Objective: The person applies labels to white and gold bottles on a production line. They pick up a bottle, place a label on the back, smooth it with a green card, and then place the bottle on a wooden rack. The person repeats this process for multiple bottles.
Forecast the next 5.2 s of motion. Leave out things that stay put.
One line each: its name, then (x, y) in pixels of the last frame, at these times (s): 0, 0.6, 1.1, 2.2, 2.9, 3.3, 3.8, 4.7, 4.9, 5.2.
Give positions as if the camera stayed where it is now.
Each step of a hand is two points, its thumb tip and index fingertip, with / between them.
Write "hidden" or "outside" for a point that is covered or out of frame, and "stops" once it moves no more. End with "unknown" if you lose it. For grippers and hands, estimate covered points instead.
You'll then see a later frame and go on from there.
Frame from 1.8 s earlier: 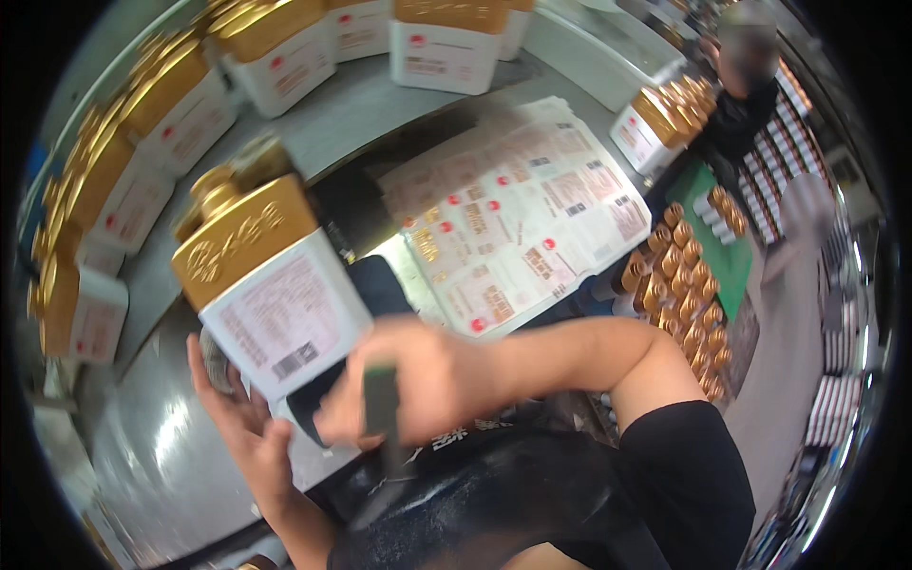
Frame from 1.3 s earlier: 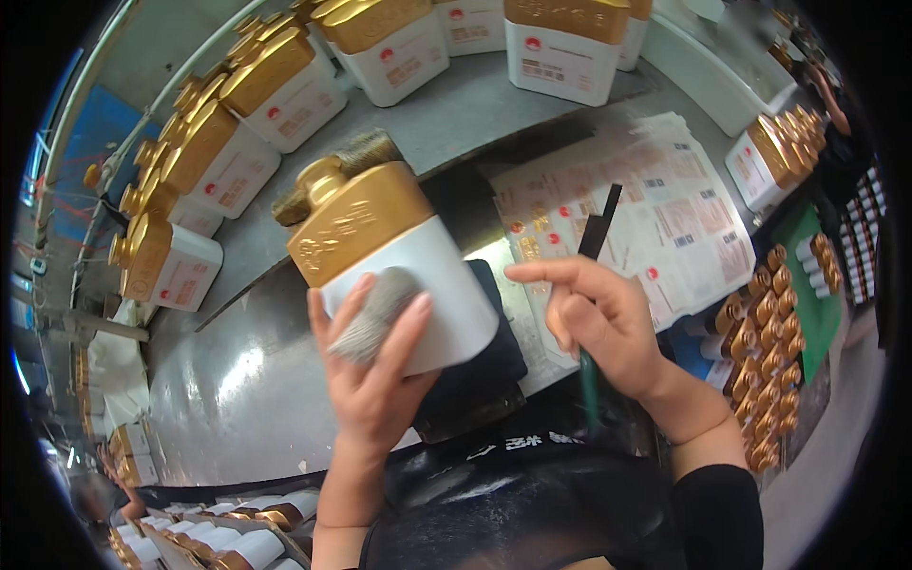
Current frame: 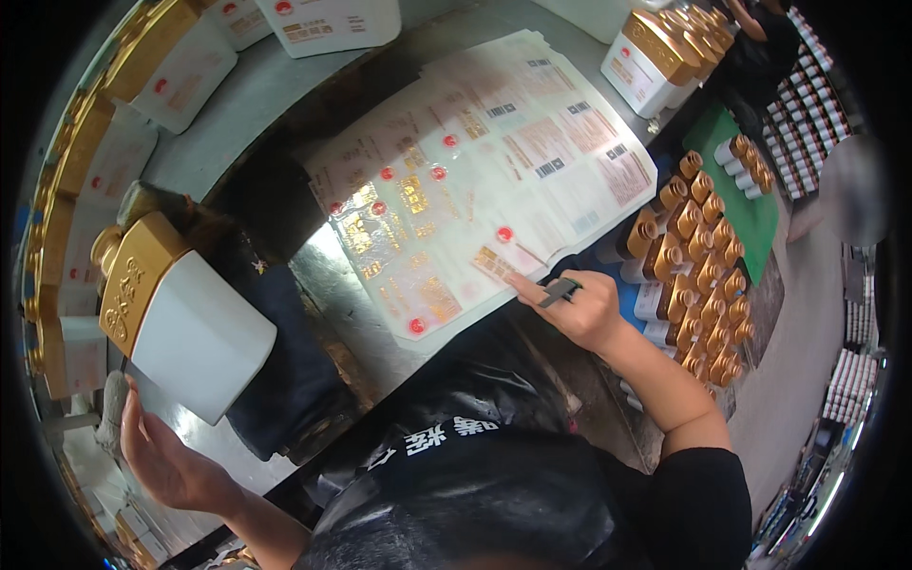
white and gold bottle: (185, 316) (203, 306) (184, 318) (192, 313) (185, 318) (182, 321) (188, 308) stops
green scraper card with metal blade: (560, 291) (272, 342) (304, 339) (308, 362) (306, 370) (363, 487) (364, 479) (358, 484) stops
clear front label with red logo: (506, 254) (197, 273) (209, 352) (211, 350) (208, 352) (210, 349) (223, 330) stops
left hand: (145, 417)/(125, 391) (268, 387)/(161, 351) (209, 374)/(136, 323) (193, 388)/(132, 323) (203, 387)/(129, 322) (195, 385)/(130, 329) (205, 369)/(202, 324) (206, 363)/(203, 314) stops
right hand: (533, 293)/(518, 276) (266, 327)/(198, 323) (300, 344)/(245, 344) (243, 342)/(229, 214) (242, 337)/(218, 225) (341, 422)/(289, 398) (327, 419)/(295, 396) stops

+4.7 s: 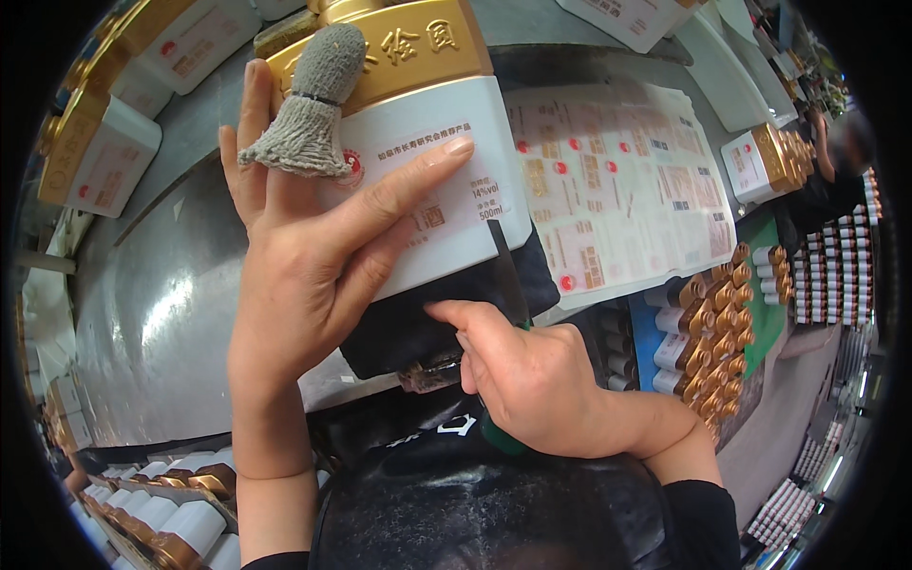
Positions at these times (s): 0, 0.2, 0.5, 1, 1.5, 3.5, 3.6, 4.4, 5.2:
white and gold bottle: (406, 142) (403, 145) (404, 146) (382, 147) (384, 146) (392, 138) stops
green scraper card with metal blade: (502, 425) (502, 428) (504, 427) (639, 231) (578, 271) (487, 50) (501, 89) (483, 315) (670, 241)
left hand: (370, 219)/(422, 155) (372, 220)/(424, 155) (367, 230)/(423, 162) (269, 218)/(234, 107) (379, 246)/(267, 126) (273, 244)/(268, 168) (274, 245)/(270, 167) (229, 263)/(224, 192) (234, 347)/(195, 272)
right hand: (479, 342)/(450, 307) (477, 344)/(450, 307) (477, 345)/(450, 308) (584, 254)/(557, 214) (484, 193)/(524, 170) (520, 130)/(472, 110) (539, 149)/(496, 132) (457, 327)/(423, 333) (652, 231)/(642, 205)

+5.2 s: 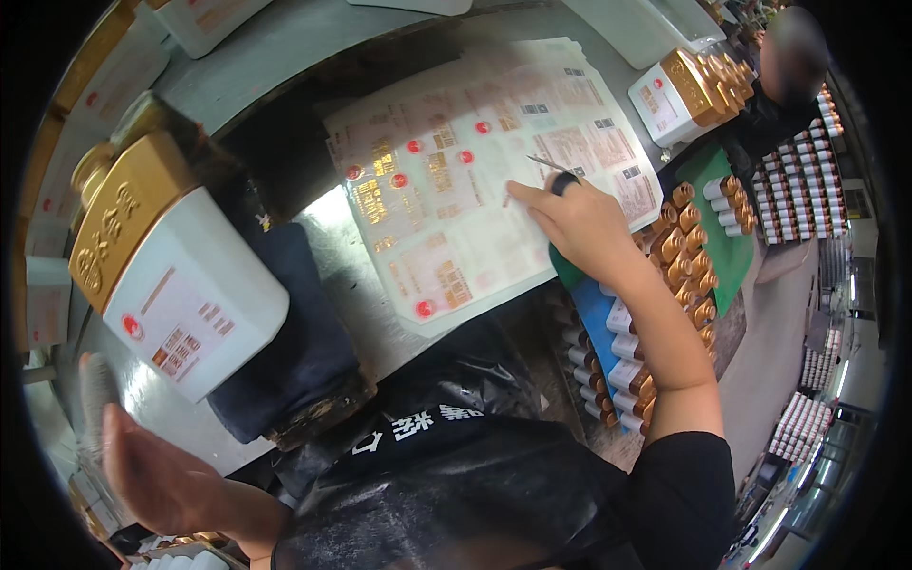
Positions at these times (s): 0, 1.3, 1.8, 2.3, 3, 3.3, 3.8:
green scraper card with metal blade: (564, 221) (530, 444) (310, 457) (157, 242) (184, 192) (188, 192) (194, 150)
small clear neck label: (507, 195) (307, 326) (127, 356) (82, 221) (137, 184) (142, 185) (128, 197)
left hand: (138, 444)/(103, 402) (278, 378)/(261, 343) (85, 445)/(131, 351) (60, 307)/(79, 242) (126, 200)/(123, 181) (135, 209)/(129, 184) (118, 211)/(129, 177)
right hand: (539, 215)/(521, 188) (371, 333)/(313, 330) (176, 356)/(165, 301) (97, 198)/(119, 180) (140, 167)/(162, 149) (144, 168)/(164, 150) (141, 173)/(157, 124)

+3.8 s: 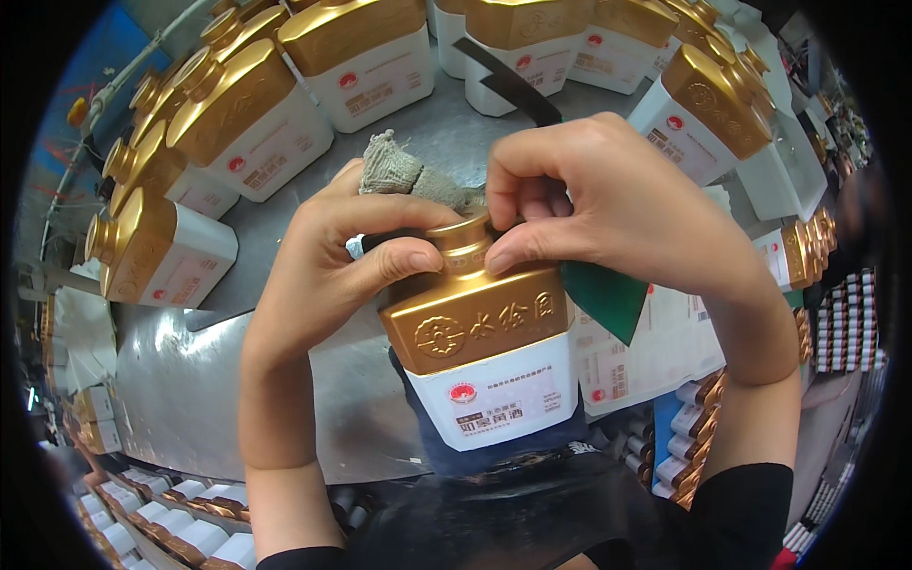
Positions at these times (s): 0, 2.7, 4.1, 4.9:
white and gold bottle: (484, 339) (461, 200) (489, 173) (497, 285)
green scraper card with metal blade: (604, 292) hidden hidden (763, 390)
left hand: (449, 273)/(440, 228) (460, 204)/(450, 188) (553, 191)/(512, 180) (569, 394)/(505, 373)

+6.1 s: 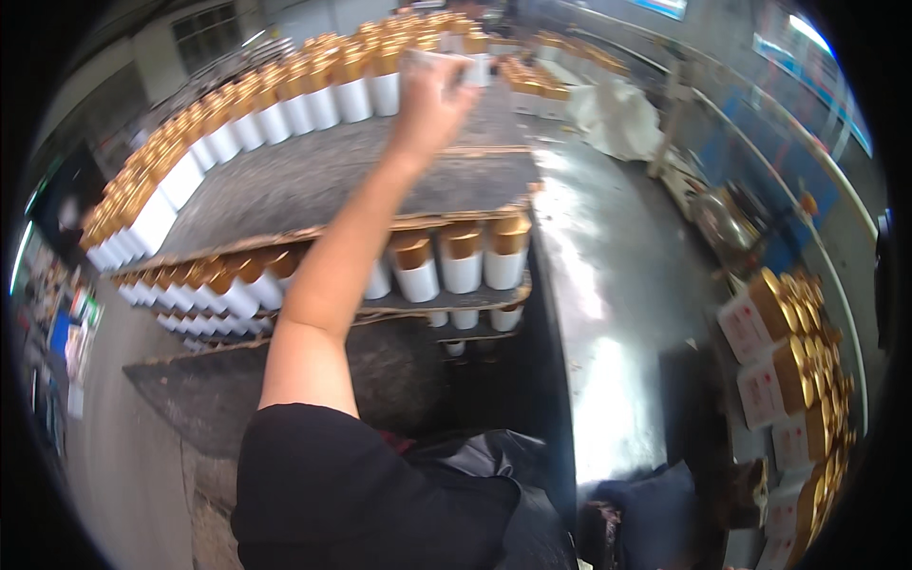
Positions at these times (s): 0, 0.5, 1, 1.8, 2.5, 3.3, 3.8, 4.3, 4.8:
white and gold bottle: (145, 211) (139, 215) (506, 210) (681, 490) (699, 465) (697, 505) (699, 508) (687, 511) (686, 512)
clear back label with barcode: hidden hidden hidden outside outside (739, 552) (730, 517) (719, 516) (720, 516)
left hand: (477, 89)/(470, 65) (153, 224)/(140, 228) (453, 285)/(473, 213) (701, 452)/(698, 449) (718, 414)/(728, 402) (636, 510)/(709, 477) (696, 505)/(739, 454) (696, 516)/(741, 453) (711, 503)/(745, 449)
right hand: (724, 564)/outside (706, 510)/(704, 527) (705, 541)/(709, 547) outside outside outside/(724, 561) (684, 555)/(708, 550) (682, 540)/(727, 538) (697, 537)/(728, 540)

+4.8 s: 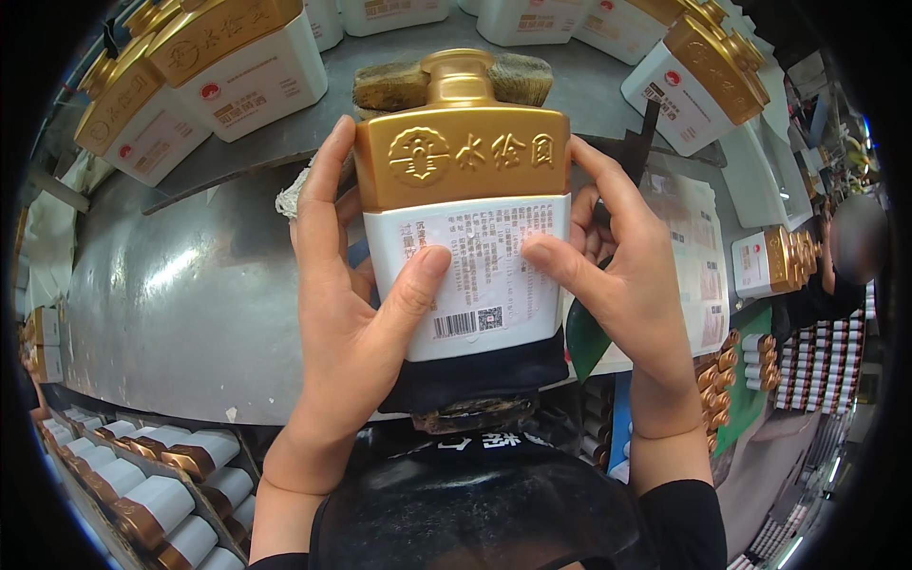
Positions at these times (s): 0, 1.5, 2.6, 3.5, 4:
green scraper card with metal blade: (587, 331) (588, 323) (589, 353) (666, 198) (477, 365)
left hand: (441, 249)/(337, 135) (417, 245)/(343, 134) (456, 325)/(359, 179) (471, 329)/(369, 177) (337, 293)/(322, 212)
right hand: (524, 250)/(560, 146) (527, 245)/(554, 147) (524, 292)/(553, 169) (700, 140)/(654, 130) (471, 384)/(454, 392)

